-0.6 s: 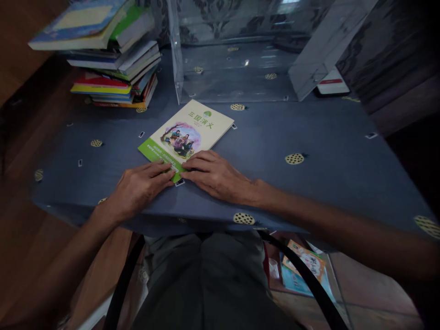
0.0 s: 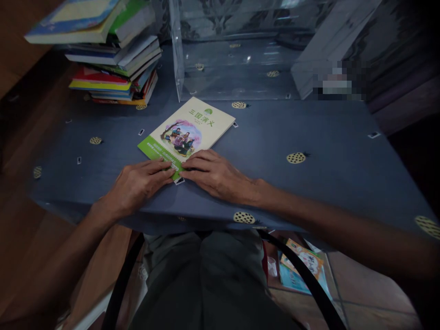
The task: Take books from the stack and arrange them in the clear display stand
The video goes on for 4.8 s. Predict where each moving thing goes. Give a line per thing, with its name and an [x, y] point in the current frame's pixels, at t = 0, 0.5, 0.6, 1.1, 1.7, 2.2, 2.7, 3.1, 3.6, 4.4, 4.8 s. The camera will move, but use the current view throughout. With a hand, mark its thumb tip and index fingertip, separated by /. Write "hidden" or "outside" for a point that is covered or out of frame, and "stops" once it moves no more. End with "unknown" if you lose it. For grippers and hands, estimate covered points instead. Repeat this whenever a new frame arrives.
cream and green book: [187, 137] [185, 137] [185, 137] [184, 136] [184, 136] [184, 136] [185, 134] [187, 143] [191, 144] [188, 149] [190, 149]
left hand: [170, 180]/[176, 174] [169, 180]/[175, 174] [169, 180]/[176, 174] [168, 181]/[177, 175] [167, 180]/[176, 174] [166, 181]/[175, 174] [159, 153]/[162, 149] [162, 160]/[161, 159] [180, 175]/[181, 158] [181, 150]/[176, 134] [179, 142]/[176, 128]
right hand: [188, 179]/[177, 178] [188, 182]/[178, 184] [187, 182]/[180, 183] [189, 183]/[175, 184] [192, 182]/[174, 185] [191, 183]/[174, 183] [183, 187]/[173, 183] [212, 190]/[202, 190] [226, 194]/[212, 186] [188, 154]/[192, 145] [191, 169]/[194, 145]

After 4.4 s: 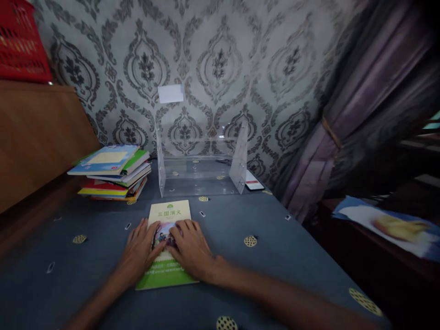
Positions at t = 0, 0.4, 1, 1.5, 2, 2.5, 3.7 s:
cream and green book: [168, 239] [170, 241] [169, 243] [181, 233] [204, 211] [208, 213] [238, 158]
left hand: [162, 240]/[159, 224] [161, 232]/[159, 218] [163, 229]/[156, 220] [175, 227]/[161, 215] [190, 206]/[178, 201] [187, 213]/[184, 209] [211, 168]/[207, 161]
right hand: [168, 246]/[171, 236] [170, 262]/[173, 236] [170, 267]/[173, 237] [185, 254]/[198, 210] [220, 215]/[219, 206] [225, 209]/[220, 206] [251, 161]/[248, 157]

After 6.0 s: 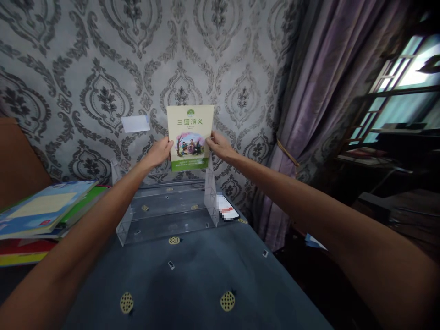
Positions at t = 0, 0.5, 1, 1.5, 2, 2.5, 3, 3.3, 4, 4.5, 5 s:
blue fairy tale book: [43, 208] [43, 208] [43, 208] [43, 204] [37, 213] [53, 263] [87, 297] [103, 289] [156, 303] [158, 312] [160, 315]
right hand: [206, 140]/[203, 137] [211, 138]/[207, 143] [210, 146]/[208, 144] [205, 201]/[202, 193] [133, 268]/[130, 263] [65, 247]/[73, 239] [98, 278]/[103, 266] [120, 278]/[124, 263] [165, 279]/[168, 268] [173, 279]/[180, 258] [129, 287]/[122, 270]

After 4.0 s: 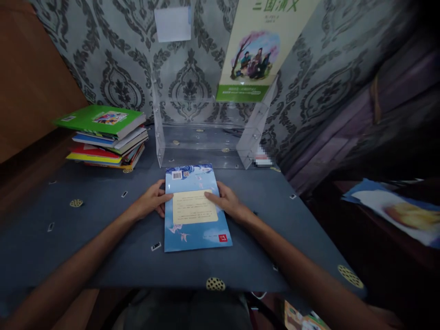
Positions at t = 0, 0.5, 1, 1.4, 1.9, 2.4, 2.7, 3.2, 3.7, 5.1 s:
blue fairy tale book: [195, 206] [194, 210] [194, 209] [194, 208] [195, 208] [195, 209] [196, 208] [196, 209] [195, 209] [206, 218]
left hand: [178, 195]/[174, 185] [175, 197]/[167, 177] [177, 196]/[168, 177] [170, 190]/[169, 176] [168, 181]/[170, 178] [170, 181]/[174, 175] [171, 182]/[175, 175] [171, 181]/[176, 175] [204, 180]/[209, 177] [215, 253]/[228, 251]
right hand: [205, 193]/[205, 188] [208, 196]/[213, 184] [173, 194]/[166, 183] [173, 192]/[167, 183] [174, 192]/[172, 180] [180, 185]/[181, 180] [200, 181]/[195, 179] [216, 177]/[208, 171] [217, 177]/[209, 170] [213, 221]/[210, 198]

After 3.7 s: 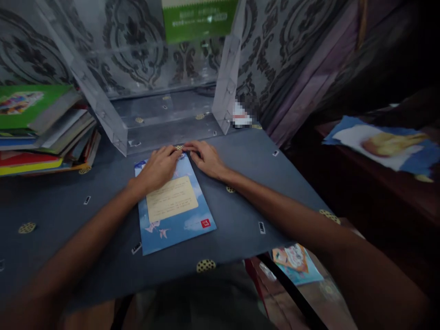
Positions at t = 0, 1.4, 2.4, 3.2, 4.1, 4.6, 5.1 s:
blue fairy tale book: [170, 199] [172, 203] [167, 206] [168, 206] [179, 212] [172, 211] [174, 205]
left hand: [177, 161]/[184, 155] [199, 241]/[212, 234] [124, 276]/[150, 262] [125, 271]/[149, 258] [141, 238]/[153, 215] [143, 175]/[137, 182] [143, 179]/[146, 174]
right hand: [191, 153]/[182, 147] [193, 205]/[188, 180] [205, 231]/[193, 207] [212, 247]/[200, 234] [229, 226]/[216, 218] [181, 154]/[191, 162] [184, 157]/[185, 158]

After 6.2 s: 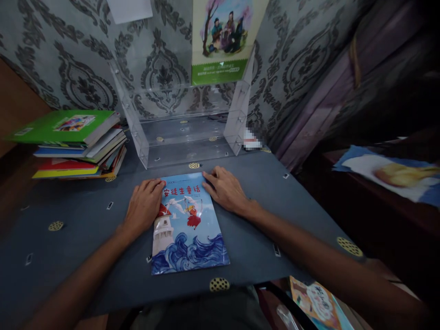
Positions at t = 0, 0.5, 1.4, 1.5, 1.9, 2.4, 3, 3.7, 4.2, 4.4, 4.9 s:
left hand: [161, 192]/[166, 184] [184, 184]/[193, 177] [203, 210]/[215, 212] [205, 220]/[219, 222] [201, 249]/[227, 261] [199, 262]/[226, 261] [200, 268]/[225, 264] [180, 256]/[192, 243] [166, 226]/[162, 197] [158, 214]/[152, 193] [169, 214]/[163, 203]
right hand: [202, 183]/[202, 176] [209, 179]/[202, 175] [215, 175]/[203, 172] [215, 175]/[203, 172] [217, 176]/[204, 173] [217, 177]/[204, 174] [202, 194]/[204, 177] [215, 262]/[204, 226] [221, 264]/[205, 226] [221, 265]/[205, 226] [207, 240]/[197, 216]

